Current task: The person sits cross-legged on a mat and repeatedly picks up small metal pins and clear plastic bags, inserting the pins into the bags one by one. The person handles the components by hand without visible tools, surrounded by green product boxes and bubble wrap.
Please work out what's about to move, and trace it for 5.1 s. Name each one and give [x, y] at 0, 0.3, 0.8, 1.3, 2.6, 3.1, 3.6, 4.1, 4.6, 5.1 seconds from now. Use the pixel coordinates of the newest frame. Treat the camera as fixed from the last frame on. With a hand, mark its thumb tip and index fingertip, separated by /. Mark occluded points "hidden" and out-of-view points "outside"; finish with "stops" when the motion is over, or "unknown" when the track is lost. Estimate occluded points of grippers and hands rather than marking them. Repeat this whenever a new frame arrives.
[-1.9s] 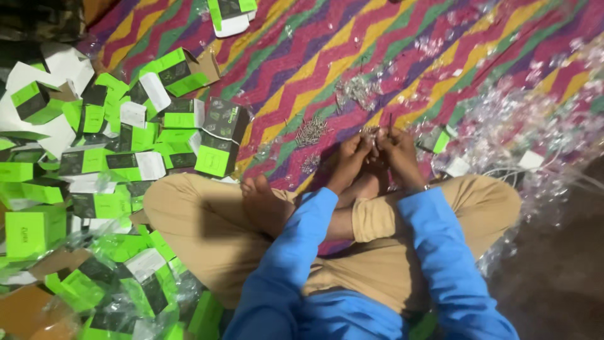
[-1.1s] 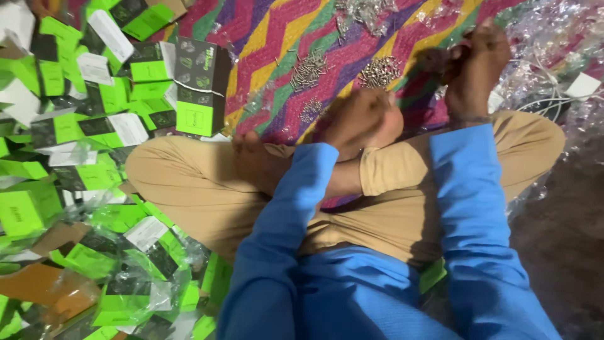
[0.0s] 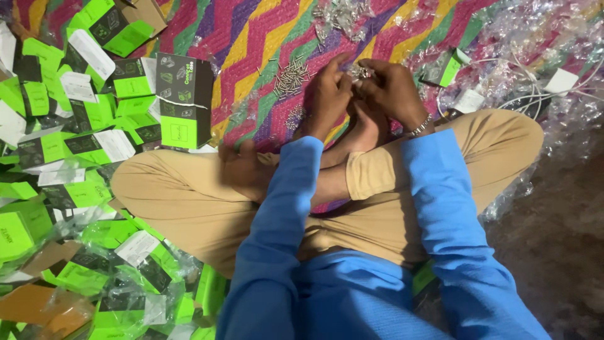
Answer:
thin metal blade tool: hidden hidden hidden [451, 33] [443, 34] [444, 33] [444, 32] [443, 30] [407, 43] [378, 53]
small clear screw packet: [358, 73] [361, 71] [455, 51] hidden hidden hidden hidden hidden hidden hidden
small clear screw packet: hidden hidden hidden hidden hidden hidden hidden hidden [343, 38] [362, 75]
left hand: [348, 76]/[347, 54] [355, 72]/[355, 58] [348, 42]/[349, 21] [348, 64]/[342, 56] [360, 99]/[363, 94] [361, 109]/[357, 107] [363, 119]/[352, 118] [344, 47]/[345, 28] [342, 42]/[345, 32] [355, 72]/[357, 76]
right hand: [360, 83]/[362, 67] [375, 79]/[372, 75] [506, 40]/[458, 34] [431, 33]/[421, 42] [424, 37]/[413, 44] [423, 37]/[413, 46] [424, 37]/[414, 46] [423, 37]/[413, 45] [396, 48]/[395, 44] [366, 71]/[369, 75]

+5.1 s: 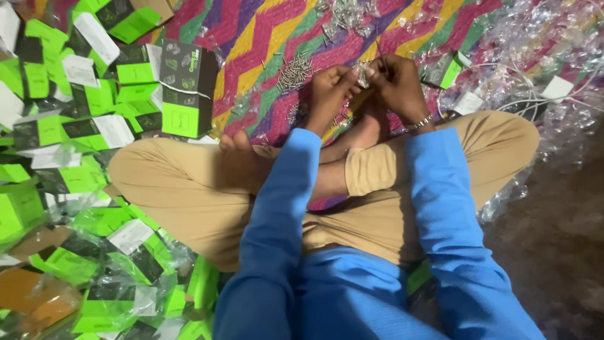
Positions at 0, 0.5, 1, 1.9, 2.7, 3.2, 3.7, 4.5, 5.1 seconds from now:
thin metal blade tool: [380, 53] [394, 54] hidden hidden hidden hidden hidden [380, 50] [451, 37]
small clear screw packet: [363, 74] [374, 66] [358, 59] [364, 62] [366, 74] [373, 67] [363, 126] [363, 67] [368, 119]
left hand: [356, 71]/[359, 75] [375, 69]/[377, 62] [357, 58]/[359, 51] [359, 57]/[360, 55] [363, 66]/[364, 59] [368, 70]/[370, 64] [375, 122]/[380, 117] [361, 77]/[363, 71] [374, 122]/[369, 128]
right hand: [368, 70]/[371, 74] [378, 64]/[379, 62] [380, 65]/[387, 77] [379, 69]/[380, 62] [370, 78]/[369, 70] [376, 69]/[375, 61] [453, 4]/[456, 4] [366, 65]/[364, 72] [449, 26]/[427, 43]

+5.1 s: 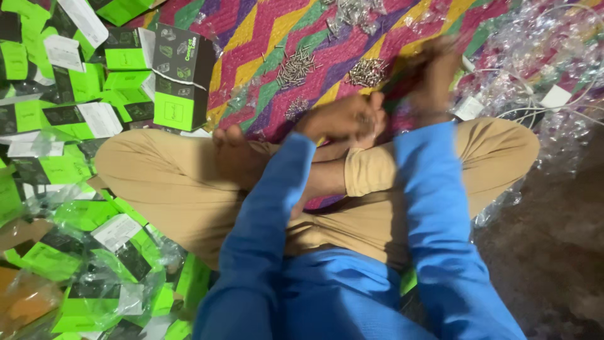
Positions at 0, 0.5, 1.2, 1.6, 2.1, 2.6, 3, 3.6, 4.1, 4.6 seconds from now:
thin metal blade tool: [453, 42] [416, 49] [367, 59] [376, 51] [398, 47] [382, 47] [369, 47] [377, 42] [383, 45] hidden
small clear screw packet: hidden hidden hidden hidden [328, 34] [331, 37] [345, 61] [352, 67] [347, 59] [348, 66]
left hand: [372, 124]/[366, 129] [368, 63]/[359, 53] [358, 54]/[362, 72] [337, 33]/[331, 32] [330, 42]/[324, 28] [329, 38]/[328, 32] [342, 61]/[341, 55] [355, 63]/[351, 53] [349, 56]/[352, 57] [343, 52]/[347, 59]
right hand: [452, 30]/[429, 46] [464, 28]/[448, 40] [365, 72]/[370, 70] [368, 65]/[374, 67] [384, 63]/[389, 68] [393, 50]/[392, 40] [350, 59]/[353, 61] [360, 61]/[362, 64] [368, 55]/[376, 52] [362, 81]/[356, 70]

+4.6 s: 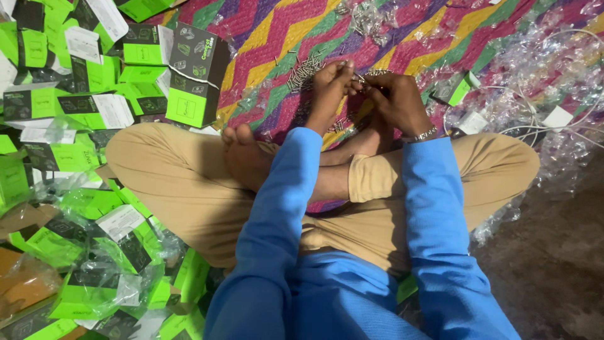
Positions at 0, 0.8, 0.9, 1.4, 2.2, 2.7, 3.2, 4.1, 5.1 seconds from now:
thin metal blade tool: hidden hidden hidden [381, 50] [386, 57] [389, 62] [391, 62] [397, 55] hidden
small clear screw packet: [357, 76] [362, 75] [351, 70] [361, 67] [379, 69] [367, 82] [371, 79] [378, 76] [377, 74]
left hand: [353, 62]/[356, 69] [360, 78]/[364, 63] [357, 74]/[354, 55] [366, 71]/[369, 62] [378, 79]/[379, 82] [360, 83]/[358, 81] [365, 83]/[364, 80] [372, 80]/[369, 78] [370, 78]/[370, 71]
right hand: [370, 91]/[364, 80] [374, 71]/[374, 64] [360, 75]/[359, 62] [366, 66]/[363, 64] [385, 58]/[382, 71] [382, 80]/[386, 75] [386, 76]/[393, 74] [382, 74]/[387, 70] [385, 75]/[381, 62]

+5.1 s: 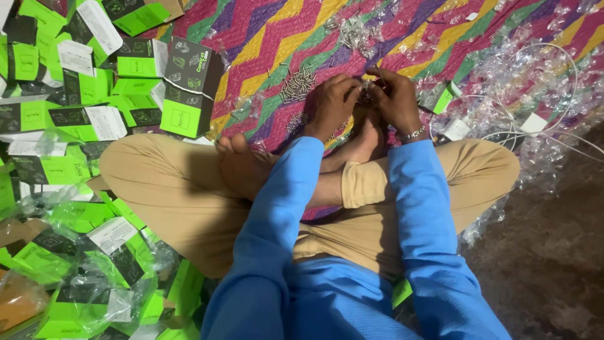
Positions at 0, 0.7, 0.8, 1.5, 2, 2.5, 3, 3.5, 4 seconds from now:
thin metal blade tool: hidden hidden hidden hidden [373, 71] [381, 71] [386, 71] [376, 73] [382, 64]
small clear screw packet: hidden hidden hidden [373, 47] [358, 81] [356, 77] [357, 84] [358, 85] [356, 81]
left hand: [359, 90]/[359, 83] [342, 74]/[339, 66] [336, 70]/[333, 61] [324, 71]/[322, 67] [356, 81]/[358, 77] [353, 77]/[355, 65] [359, 88]/[362, 81] [359, 84]/[362, 81] [359, 79]/[360, 76]
right hand: [372, 87]/[368, 74] [585, 97]/[547, 78] [518, 71]/[486, 58] [373, 56]/[380, 55] [362, 80]/[363, 88] [362, 82]/[361, 83] [369, 83]/[369, 81] [362, 83]/[363, 87] [378, 79]/[385, 67]

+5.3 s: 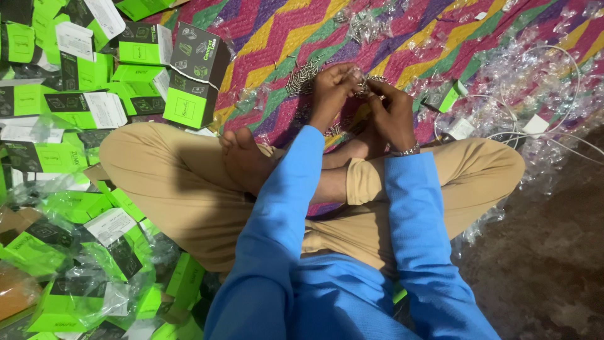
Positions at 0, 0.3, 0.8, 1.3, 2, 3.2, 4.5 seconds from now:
thin metal blade tool: [364, 85] [360, 85] [357, 87] [359, 85] hidden hidden [452, 67]
small clear screw packet: [357, 78] [353, 76] [351, 75] [351, 76] [362, 88] [352, 91] [379, 150]
left hand: [357, 75]/[359, 64] [351, 70]/[354, 64] [352, 64]/[356, 66] [354, 66]/[356, 67] [356, 84]/[360, 78] [352, 99]/[342, 81] [385, 139]/[383, 138]
right hand: [372, 94]/[371, 82] [368, 97]/[366, 88] [365, 97]/[362, 90] [366, 95]/[363, 86] [365, 87]/[365, 76] [369, 88]/[368, 84] [431, 60]/[418, 76]

